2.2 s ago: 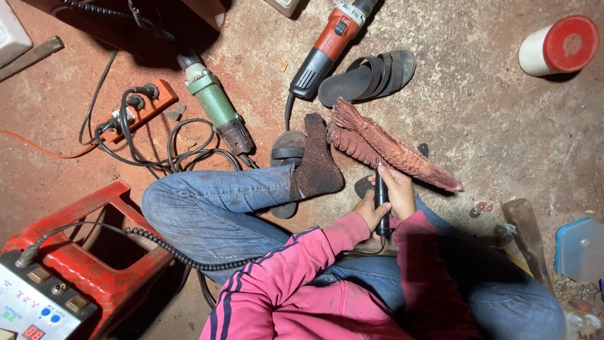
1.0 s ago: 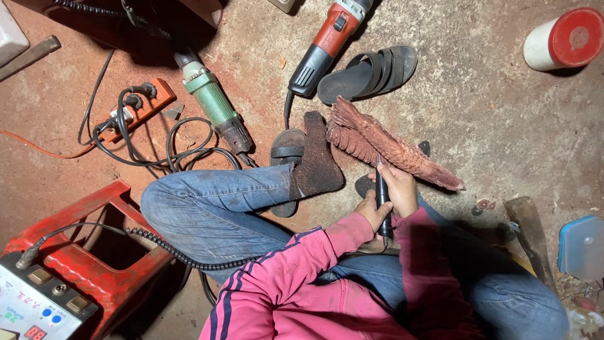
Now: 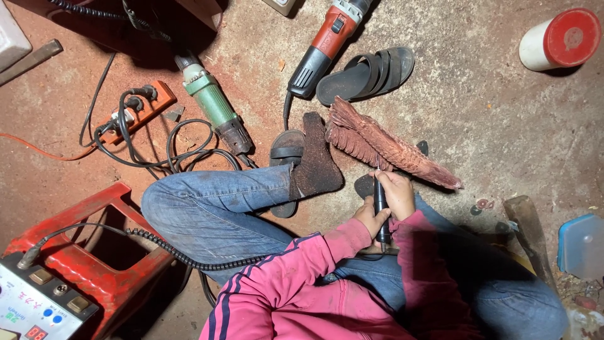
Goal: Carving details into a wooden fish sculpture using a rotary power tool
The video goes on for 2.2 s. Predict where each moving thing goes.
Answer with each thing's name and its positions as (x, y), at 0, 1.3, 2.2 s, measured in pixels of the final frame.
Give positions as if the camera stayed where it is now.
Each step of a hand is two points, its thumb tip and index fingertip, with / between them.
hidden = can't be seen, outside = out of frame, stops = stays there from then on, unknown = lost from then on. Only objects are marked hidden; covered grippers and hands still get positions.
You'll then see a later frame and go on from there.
left hand: (392, 212)/(381, 206) (388, 217)/(378, 209) (376, 215)/(369, 208)

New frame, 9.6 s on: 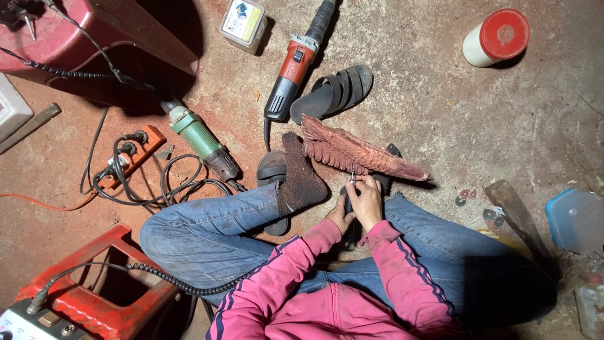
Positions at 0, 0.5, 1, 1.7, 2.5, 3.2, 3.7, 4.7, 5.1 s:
black handheld rotary carving tool: (350, 209) (348, 208) (351, 209) (361, 198) (360, 200) (361, 206) (363, 204) stops
left hand: (354, 214)/(347, 195) (353, 214)/(346, 196) (357, 213)/(350, 196) (372, 201)/(364, 187) (370, 206)/(362, 194) (370, 212)/(364, 200) (374, 208)/(367, 195) stops
right hand: (347, 184)/(351, 191) (346, 184)/(350, 190) (348, 182)/(351, 190) (355, 172)/(353, 180) (355, 177)/(354, 184) (355, 183)/(355, 191) (356, 178)/(357, 186) stops

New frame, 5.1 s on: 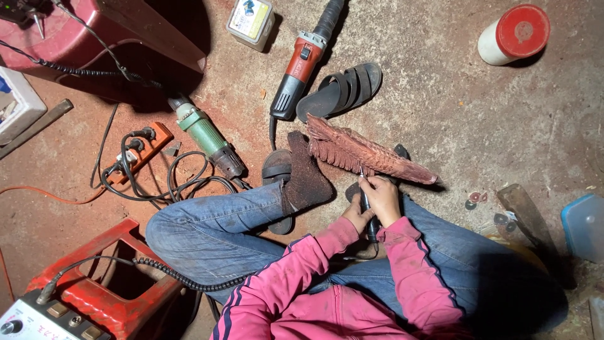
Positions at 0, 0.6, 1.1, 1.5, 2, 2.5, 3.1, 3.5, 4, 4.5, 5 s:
black handheld rotary carving tool: (367, 207) (363, 215) (343, 220) (341, 226) (353, 219) (361, 204) (361, 206) (361, 204) (361, 203) (362, 206) (362, 209)
left hand: (376, 211)/(369, 198) (369, 218)/(364, 206) (346, 223)/(347, 214) (345, 226)/(345, 215) (357, 216)/(357, 208) (370, 201)/(369, 196) (369, 204)/(368, 199) (372, 202)/(369, 197) (371, 202)/(368, 196) (371, 204)/(368, 200) (371, 207)/(369, 202)
right hand: (360, 182)/(362, 191) (359, 189)/(358, 197) (395, 177)/(406, 171) (393, 182)/(410, 166) (361, 202)/(363, 197) (357, 176)/(351, 186) (360, 178)/(353, 189) (363, 176)/(355, 189) (362, 175)/(355, 191) (364, 177)/(354, 183) (365, 179)/(356, 179)

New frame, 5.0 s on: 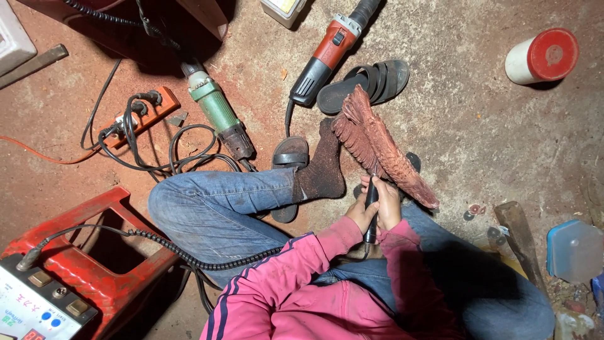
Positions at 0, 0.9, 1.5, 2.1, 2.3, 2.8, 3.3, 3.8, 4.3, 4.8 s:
black handheld rotary carving tool: (371, 208) (371, 209) (368, 209) (364, 206) (363, 205) (362, 205) (359, 205) (359, 205) (355, 204) (352, 203)
left hand: (383, 207)/(378, 201) (380, 207)/(377, 203) (377, 209)/(374, 204) (367, 206)/(366, 202) (366, 206)/(365, 202) (365, 207)/(365, 203) (362, 208)/(363, 205) (362, 207)/(362, 203) (358, 209)/(358, 203) (357, 207)/(356, 197)
right hand: (377, 178)/(366, 177) (376, 180)/(367, 176) (374, 183)/(364, 180) (370, 178)/(363, 182) (369, 178)/(363, 182) (366, 179)/(362, 189) (364, 180)/(360, 191) (365, 180)/(361, 190) (362, 182)/(358, 190) (362, 182)/(357, 186)

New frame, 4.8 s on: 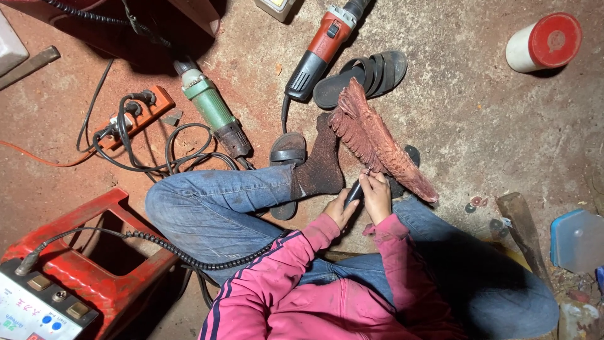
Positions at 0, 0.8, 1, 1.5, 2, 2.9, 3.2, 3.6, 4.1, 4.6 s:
black handheld rotary carving tool: (351, 198) (350, 198) (349, 196) (357, 189) (358, 188) (353, 192) stops
left hand: (357, 202)/(355, 192) (354, 204)/(352, 193) (354, 202)/(352, 191) (361, 196)/(357, 176) (359, 192)/(359, 170) (361, 200)/(361, 173) (357, 200)/(357, 174) stops
right hand: (360, 177)/(356, 181) (358, 177)/(356, 187) (358, 177)/(356, 185) (366, 168)/(360, 179) (367, 162)/(362, 178) (362, 169)/(357, 178) stops

